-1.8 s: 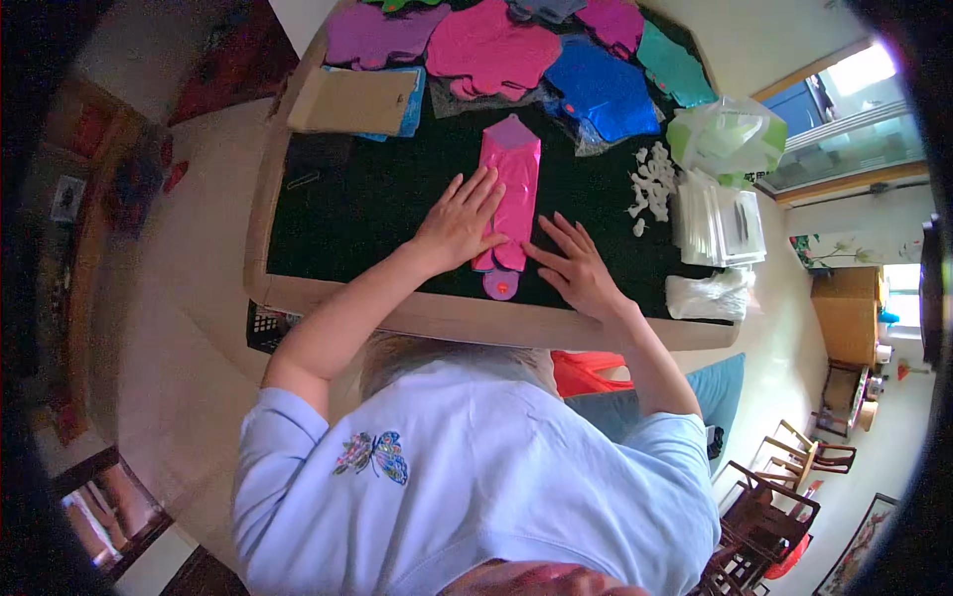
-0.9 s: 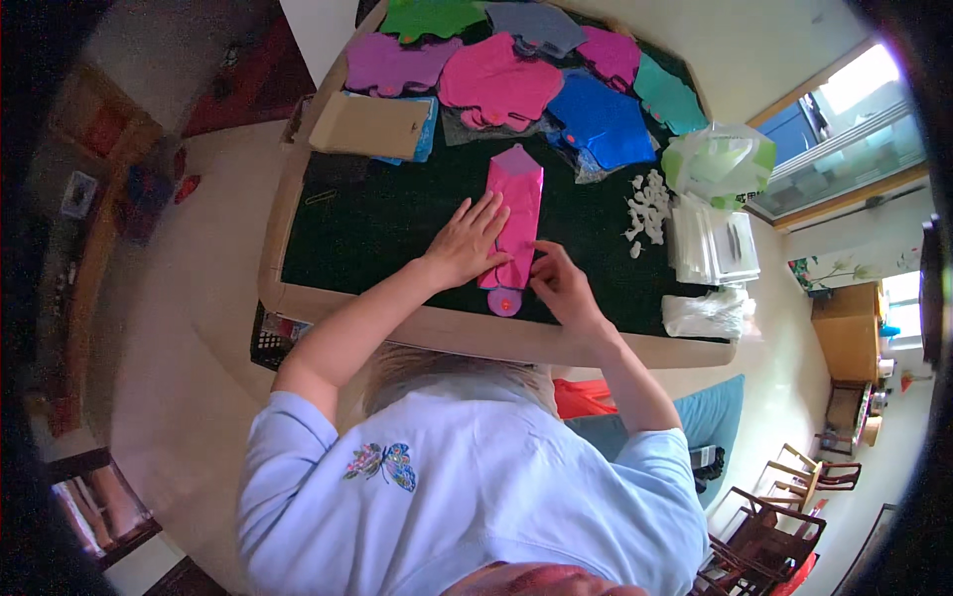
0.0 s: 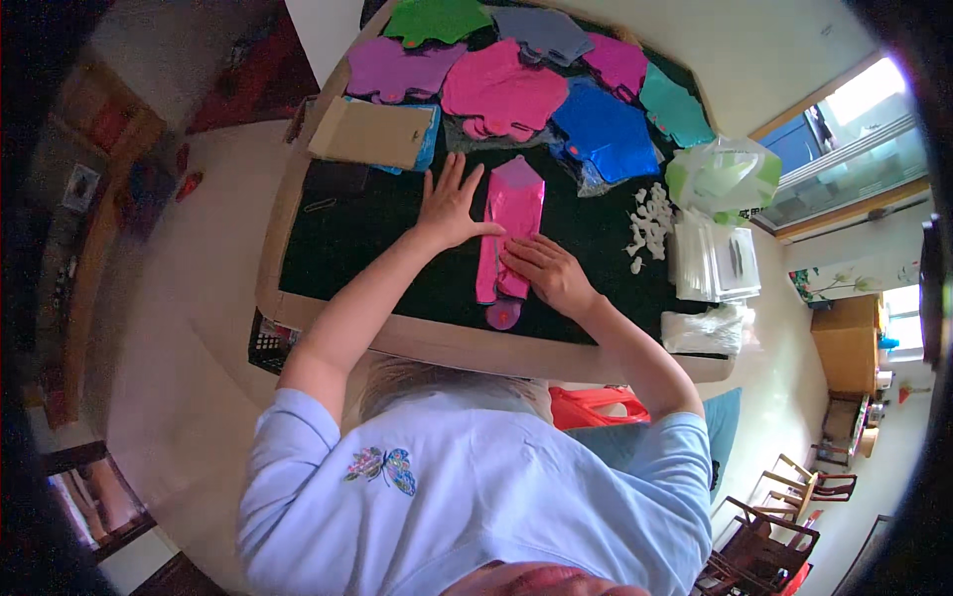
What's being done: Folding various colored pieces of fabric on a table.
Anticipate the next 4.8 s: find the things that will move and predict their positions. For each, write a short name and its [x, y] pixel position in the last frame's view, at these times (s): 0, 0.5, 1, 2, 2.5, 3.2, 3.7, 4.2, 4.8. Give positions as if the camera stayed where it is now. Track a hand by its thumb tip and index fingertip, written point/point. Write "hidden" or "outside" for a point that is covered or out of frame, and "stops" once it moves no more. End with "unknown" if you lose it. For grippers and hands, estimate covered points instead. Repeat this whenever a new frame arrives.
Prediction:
shiny pink foil balloon: [512, 238] [520, 204] [516, 199] [513, 199] [519, 197] [523, 200] [500, 174] [503, 175] [510, 187]
left hand: [498, 233]/[477, 163] [485, 225]/[480, 171] [490, 222]/[480, 172] [484, 221]/[482, 171] [486, 219]/[486, 170] [526, 197]/[522, 188] [489, 160]/[494, 157] [495, 165]/[498, 166] [505, 180]/[501, 186]
right hand: [532, 276]/[506, 256] [528, 228]/[526, 223] [529, 206]/[528, 211] [526, 183]/[554, 175] [526, 182]/[546, 183] [545, 189]/[555, 185] [540, 227]/[543, 210] [539, 213]/[543, 214] [546, 187]/[542, 190]

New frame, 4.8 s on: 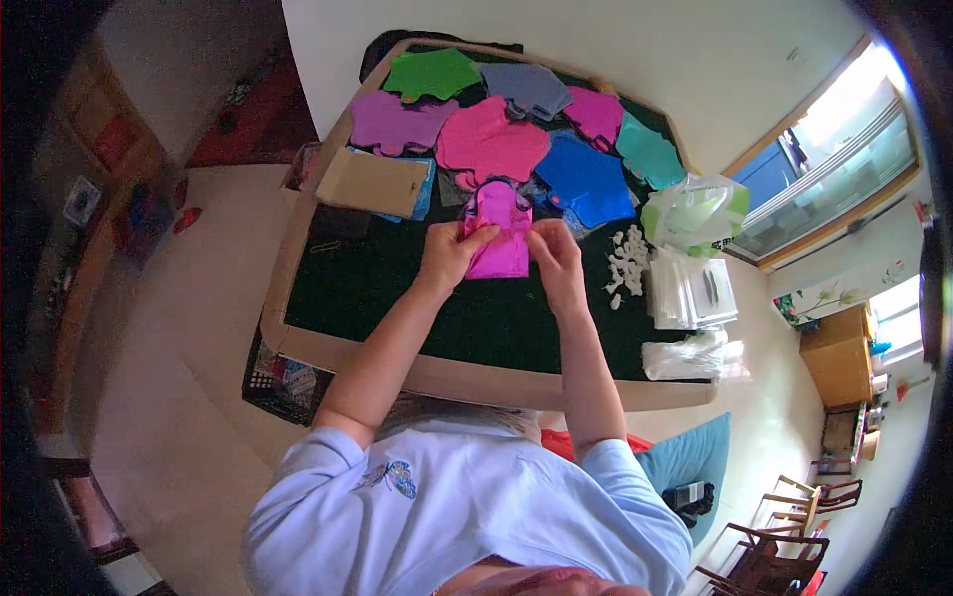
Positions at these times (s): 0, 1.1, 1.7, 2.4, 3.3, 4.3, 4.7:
shiny pink foil balloon: [497, 234] [500, 242] [516, 252] [529, 245] [521, 243] [507, 280] [486, 243]
left hand: [494, 228]/[490, 234] [500, 237]/[495, 241] [485, 236]/[493, 244] [508, 269]/[513, 270] [523, 281]/[523, 265] [505, 266]/[506, 275] [475, 228]/[482, 242]
right hand: [530, 233]/[526, 236] [533, 231]/[535, 209] [532, 233]/[522, 227] [551, 224]/[542, 220] [548, 221]/[539, 211] [519, 258]/[509, 254] [513, 283]/[514, 283]

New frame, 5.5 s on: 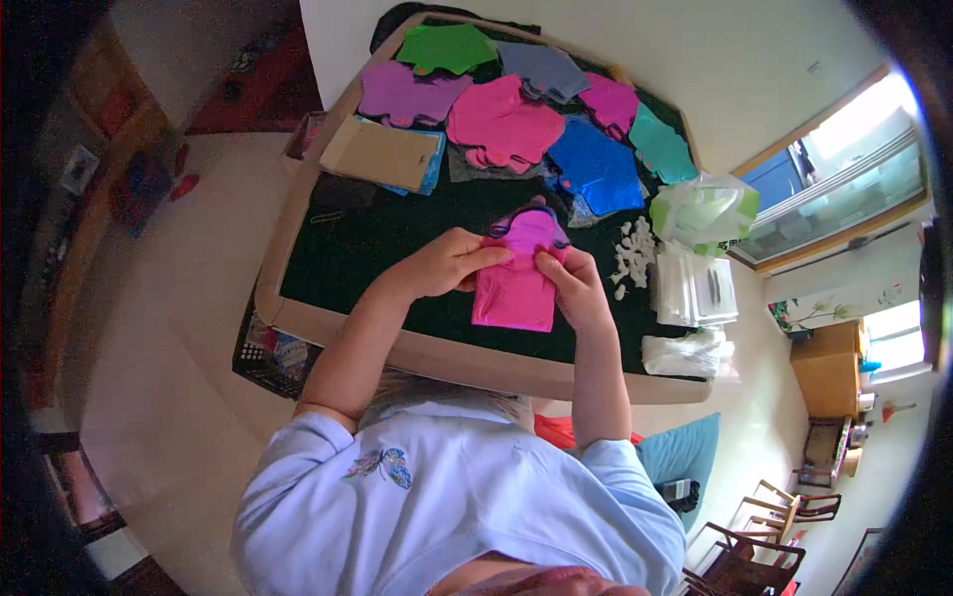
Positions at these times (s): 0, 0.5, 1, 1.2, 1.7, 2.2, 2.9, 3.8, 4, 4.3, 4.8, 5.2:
shiny pink foil balloon: [518, 274] [519, 297] [507, 296] [507, 281] [512, 277] [509, 267] [502, 254] [529, 268] [539, 257] [549, 245] [510, 266] [507, 244]
left hand: [505, 252]/[500, 276] [500, 261]/[513, 266] [480, 268]/[492, 274] [489, 236]/[504, 249] [510, 263]/[503, 264] [500, 252]/[498, 252] [479, 235]/[484, 240] [486, 227]/[499, 241] [477, 208]/[493, 228] [516, 271]/[511, 279] [500, 252]/[498, 246] [497, 237]/[492, 236]
right hand: [539, 253]/[530, 259] [548, 272]/[536, 258] [555, 297]/[526, 280] [557, 287]/[526, 272] [552, 257]/[544, 251] [521, 262]/[520, 244] [536, 258]/[533, 246] [538, 261]/[539, 249] [550, 253]/[549, 240] [560, 244]/[563, 229] [523, 251]/[524, 246] [537, 247]/[537, 227]

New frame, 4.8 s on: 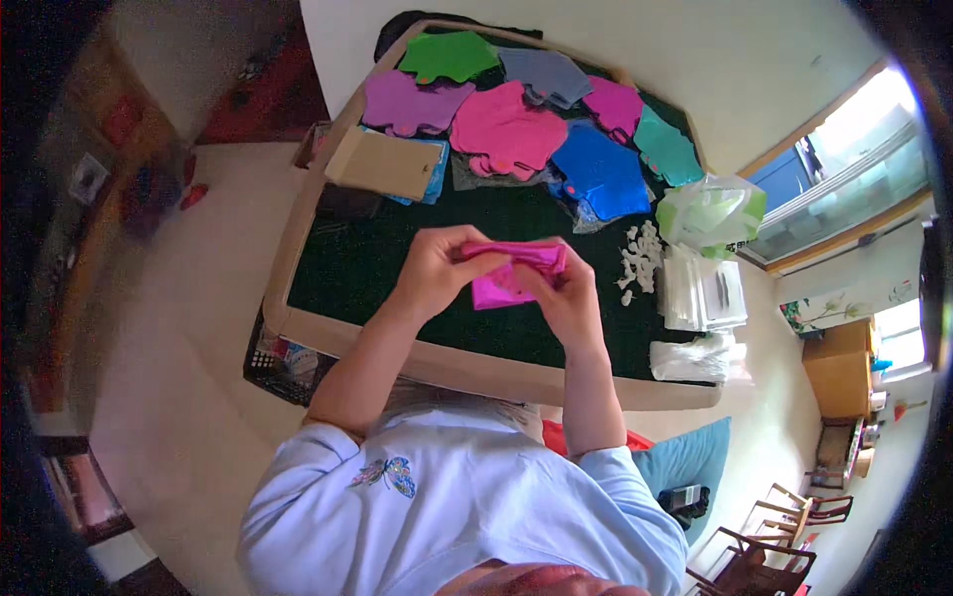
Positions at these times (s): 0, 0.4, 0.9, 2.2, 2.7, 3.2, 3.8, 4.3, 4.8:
shiny pink foil balloon: [511, 274] [507, 252] [497, 263] [513, 291] [502, 257] [563, 259] [564, 258] [565, 258] [511, 243]
brown and blue cardboard backing card: [384, 164] [384, 164] [384, 164] [384, 164] [384, 164] [384, 164] [384, 161] [388, 163] [482, 276]
left hand: [501, 260]/[498, 255] [497, 245]/[493, 244] [493, 257]/[494, 242] [500, 274]/[497, 266] [495, 237]/[493, 236] [439, 195]/[429, 162] [420, 177]/[407, 177] [413, 158]/[398, 166] [459, 264]/[457, 249]
right hand: [524, 259]/[525, 254] [537, 255]/[538, 234] [523, 267]/[530, 262] [534, 287]/[546, 261] [520, 287]/[523, 270] [567, 263]/[568, 252] [569, 261]/[568, 253] [573, 261]/[571, 253] [532, 259]/[526, 244]

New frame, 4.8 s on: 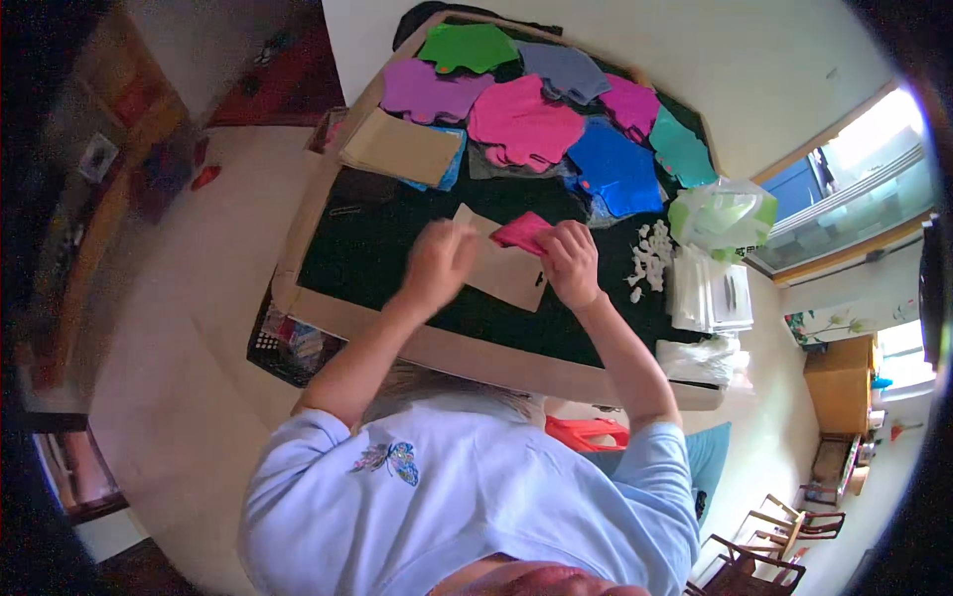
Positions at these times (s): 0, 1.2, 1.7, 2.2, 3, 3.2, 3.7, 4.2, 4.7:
shiny pink foil balloon: [524, 234] [492, 256] [496, 256] [518, 259] [499, 241] stops
brown and blue cardboard backing card: [496, 264] [498, 269] [512, 263] [526, 264] [517, 245] stops
small white ribbon bundle: [636, 295] [636, 295] [636, 295] [636, 295] [631, 281] [545, 254] hidden hidden hidden
left hand: [472, 252]/[470, 238] [464, 265]/[476, 248] [476, 255]/[470, 243] [499, 262]/[501, 255] [482, 244]/[481, 237] stops
right hand: [545, 251]/[539, 235] [497, 281]/[487, 264] [495, 306]/[485, 275] [532, 236]/[531, 234] [626, 286]/[631, 285] [553, 258]/[557, 253] [544, 249]/[543, 234] [714, 283]/[720, 288] [715, 279]/[719, 285]

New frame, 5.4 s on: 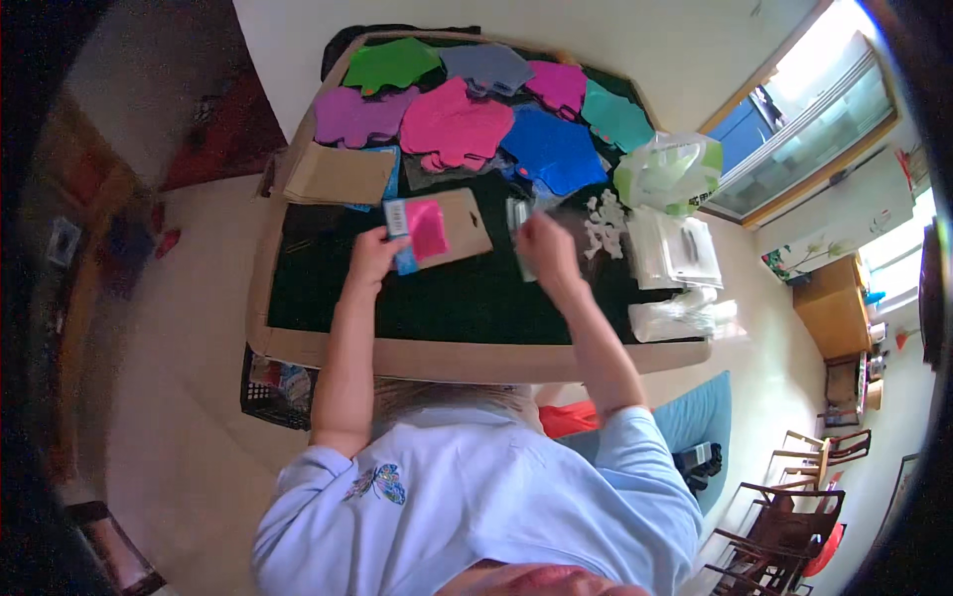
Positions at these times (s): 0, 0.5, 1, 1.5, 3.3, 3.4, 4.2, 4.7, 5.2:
shiny pink foil balloon: [426, 228] [410, 244] [420, 255] [443, 251] [451, 258] stops
brown and blue cardboard backing card: [439, 229] [422, 242] [437, 256] [454, 257] [461, 265] stops
clear plastic packaging bag: [548, 241] [513, 254] [516, 258] [515, 259] [514, 271] [514, 271] [507, 266] [501, 261] [508, 268]
left hand: [404, 239]/[403, 234] [395, 249]/[386, 247] [401, 256]/[391, 252] [425, 257]/[420, 255] [432, 261]/[426, 257] stops
right hand: [527, 229]/[533, 228] [478, 242]/[482, 242] [486, 250]/[488, 223] [479, 261]/[475, 232] [480, 278]/[471, 279] [480, 279]/[471, 279] [444, 232]/[446, 228] [450, 242]/[449, 224] [477, 268]/[470, 267]

